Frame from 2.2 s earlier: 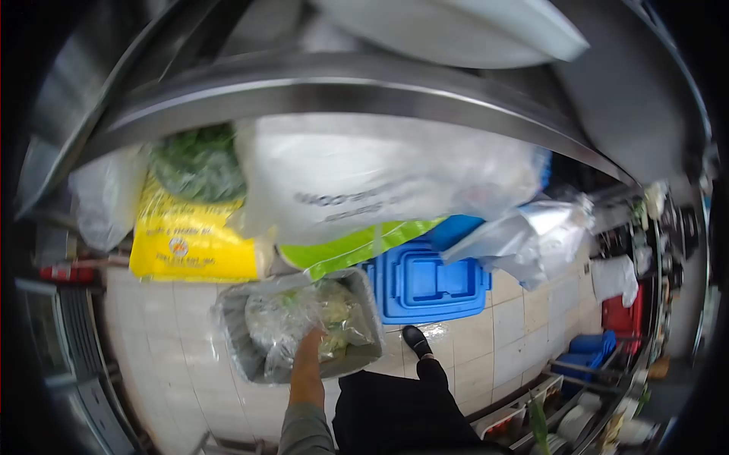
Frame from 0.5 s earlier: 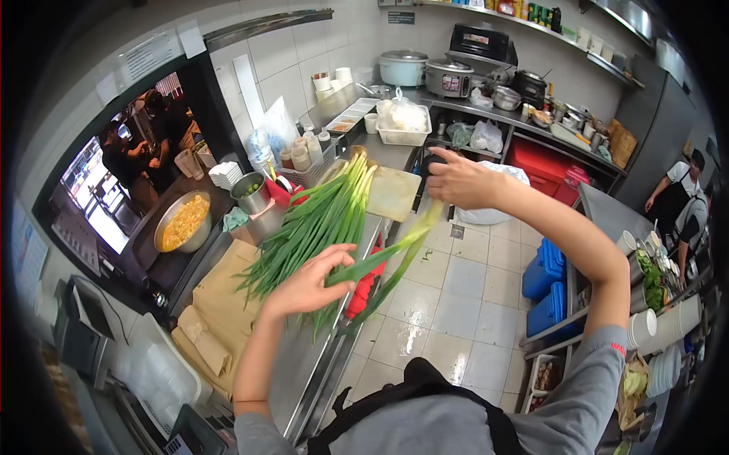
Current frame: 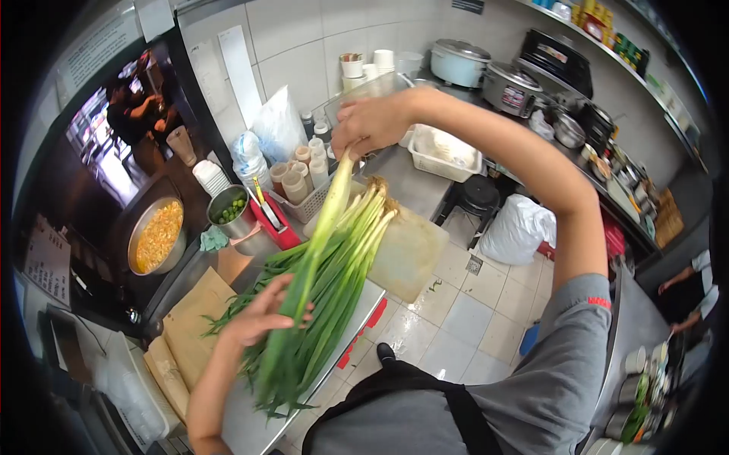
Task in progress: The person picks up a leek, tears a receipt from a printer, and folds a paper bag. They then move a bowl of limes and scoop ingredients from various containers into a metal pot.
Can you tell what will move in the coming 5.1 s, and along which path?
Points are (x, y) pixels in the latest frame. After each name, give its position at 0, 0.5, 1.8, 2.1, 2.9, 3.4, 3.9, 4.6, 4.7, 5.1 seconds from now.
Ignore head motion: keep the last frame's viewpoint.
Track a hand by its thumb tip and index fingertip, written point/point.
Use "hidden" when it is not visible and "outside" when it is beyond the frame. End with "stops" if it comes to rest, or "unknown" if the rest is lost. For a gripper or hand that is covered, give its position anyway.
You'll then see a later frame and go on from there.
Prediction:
long green leek: (312, 259) (300, 231) hidden hidden hidden hidden hidden hidden hidden hidden
teal cleaning cloth: (213, 239) (213, 239) (189, 256) (184, 262) (158, 293) stops
left hand: (293, 323)/(298, 275) (300, 240)/(292, 226) (149, 306)/(152, 310) (160, 274)/(165, 274) (73, 386)/(74, 396) (73, 380)/(74, 392) (76, 387)/(75, 394) (74, 382)/(75, 393) stops
right hand: (357, 164)/(347, 164) (350, 199)/(342, 197) (209, 248)/(205, 245) (183, 247)/(185, 242) (84, 342)/(77, 335) unknown

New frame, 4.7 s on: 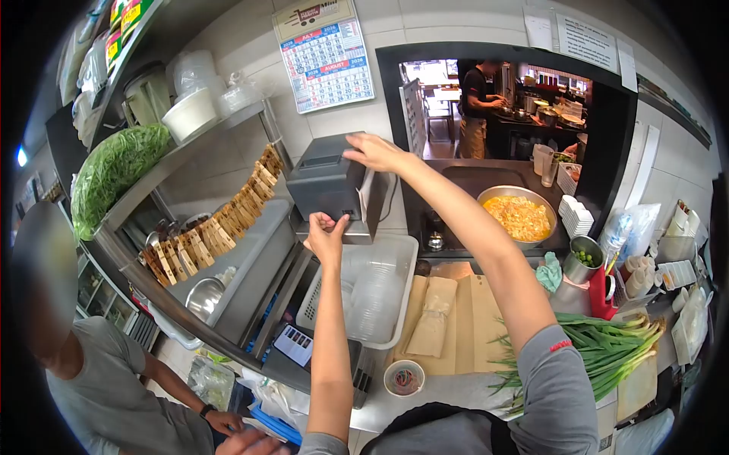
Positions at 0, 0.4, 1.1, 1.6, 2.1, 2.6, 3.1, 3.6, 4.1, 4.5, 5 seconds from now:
dark gray receipt printer's lid: (329, 150) (324, 137) (321, 132) (323, 131) (333, 146) (343, 144) stops
blank strip of receipt paper: hidden (323, 159) (323, 159) (328, 158) (309, 148) (313, 147) (324, 150) (319, 145) (319, 142) (323, 135) (324, 136)
left hand: (347, 216)/(329, 221) (346, 215)/(329, 221) (344, 212)/(326, 214) (318, 151)/(318, 151) (291, 136)/(289, 133) (296, 138)/(294, 133) (298, 148)/(279, 142) (305, 143)/(295, 131) (302, 146)/(299, 135) (301, 138)/(298, 135) (308, 146)/(292, 136)
right hand: (346, 155)/(349, 138) (339, 122)/(352, 129) (338, 117)/(352, 126) (338, 116)/(349, 122) (344, 145)/(350, 143) (360, 160)/(359, 147) (338, 174)/(362, 148) unknown

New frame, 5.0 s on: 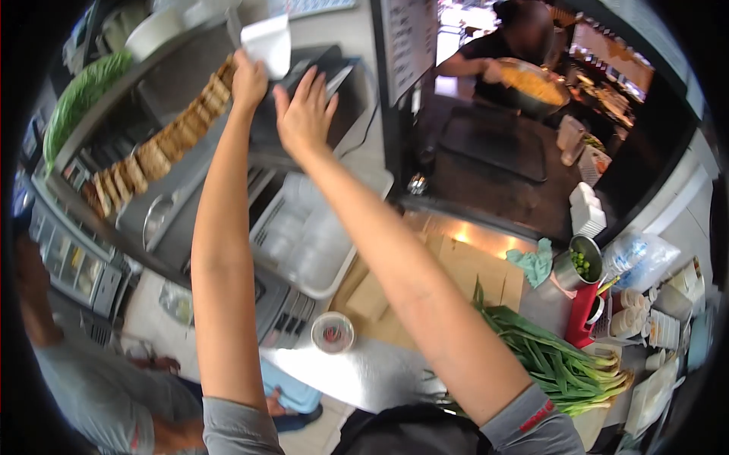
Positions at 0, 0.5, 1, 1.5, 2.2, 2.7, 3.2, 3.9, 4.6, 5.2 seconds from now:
blank strip of receipt paper: (268, 45) (264, 47) (261, 49) (263, 48) (258, 50) (249, 50) (249, 49) (245, 51) (252, 45) (259, 47)
left hand: (260, 58)/(244, 48) (259, 68)/(239, 54) (264, 69)/(249, 63) (265, 70)/(249, 64) (263, 73)/(256, 62) (259, 70)/(252, 57) (258, 69)/(250, 56) (262, 69)/(250, 57) (263, 62)/(249, 57) (245, 40)/(252, 42)
right hand: (276, 91)/(318, 69) (274, 92)/(314, 69) (276, 92)/(316, 70) (277, 91)/(316, 69) (284, 88)/(315, 70) (288, 88)/(312, 69) (293, 87)/(314, 74) (282, 90)/(314, 74) (270, 97)/(317, 66) (264, 111)/(319, 70)

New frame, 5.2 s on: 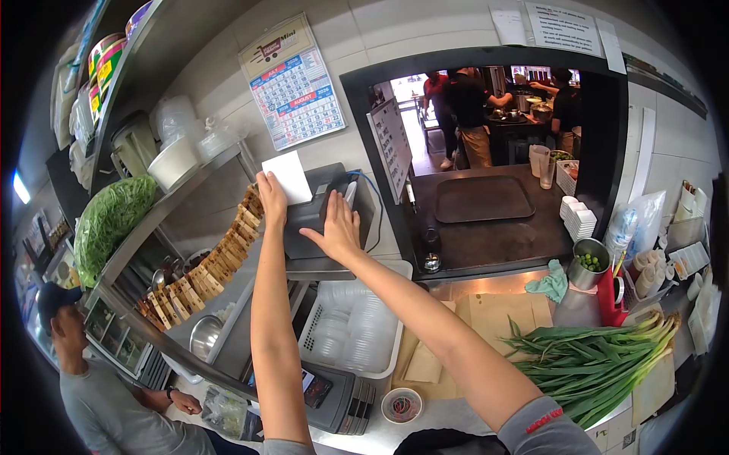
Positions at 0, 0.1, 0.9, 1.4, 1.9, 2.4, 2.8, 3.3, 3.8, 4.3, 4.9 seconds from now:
blank strip of receipt paper: (287, 179) (287, 177) (287, 178) (287, 178) (287, 178) (288, 178) (287, 177) (292, 183) (281, 185) (288, 180) (276, 166)
left hand: (268, 172)/(272, 173) (268, 171)/(273, 173) (264, 175)/(273, 178) (263, 175)/(273, 178) (261, 175)/(270, 177) (261, 175)/(273, 180) (267, 176)/(272, 179) (275, 181)/(269, 175) (270, 197)/(261, 191) (276, 191)/(264, 184) (265, 159)/(269, 159)

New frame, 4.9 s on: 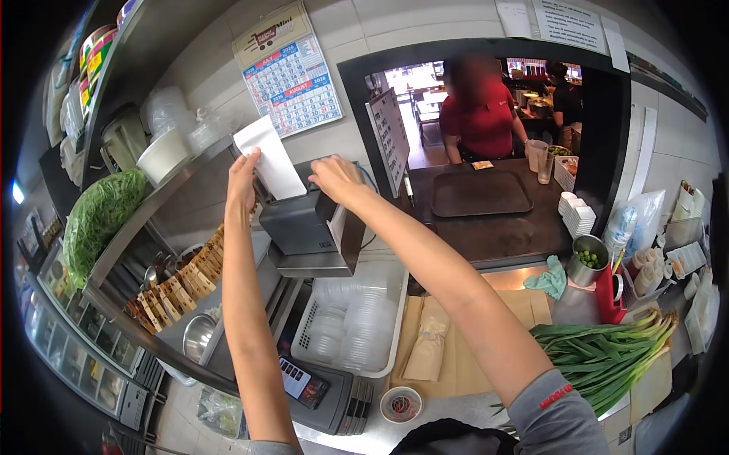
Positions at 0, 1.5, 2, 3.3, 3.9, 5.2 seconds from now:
blank strip of receipt paper: (270, 158) (251, 162) (199, 216) (341, 196) (332, 223) (300, 245)
printed order receipt: hidden hidden hidden (287, 188) (287, 188) (281, 392)
left hand: (258, 150)/(262, 150) (221, 158)/(225, 153) (178, 179)/(170, 161) (323, 221)/(333, 206) (359, 192)/(354, 181) (290, 406)/(265, 382)
right hand: (314, 176)/(319, 172) (338, 200)/(324, 179) (342, 182)/(337, 162) (385, 159)/(374, 150) (333, 173)/(324, 160) (328, 208)/(311, 200)

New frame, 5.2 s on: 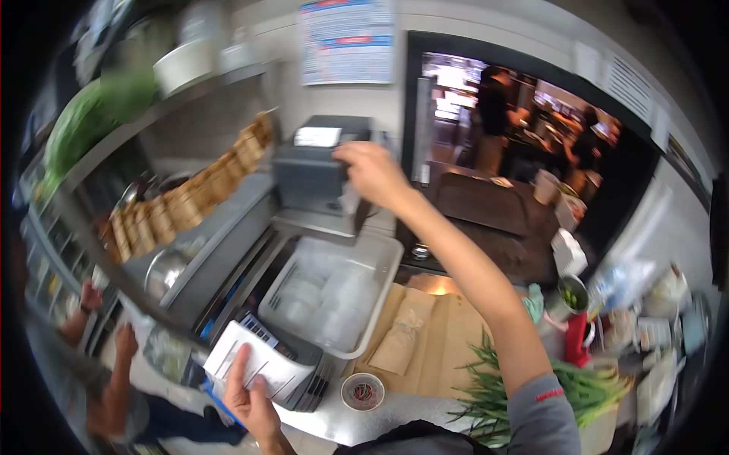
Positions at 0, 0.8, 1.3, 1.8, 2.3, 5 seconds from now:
printed order receipt: (257, 362) (267, 400) (258, 392) (276, 366) (278, 342) hidden
printed order receipt: (318, 136) (318, 136) (316, 133) (292, 158) (270, 258) hidden
left hand: (263, 379)/(239, 346) (272, 412)/(253, 391) (263, 407)/(241, 383) (275, 379)/(261, 357) (280, 358)/(266, 334) unknown
right hand: (356, 169)/(340, 155) (354, 166)/(338, 156) (328, 129)/(329, 129) (315, 157)/(304, 142) (301, 259)/(280, 248) unknown

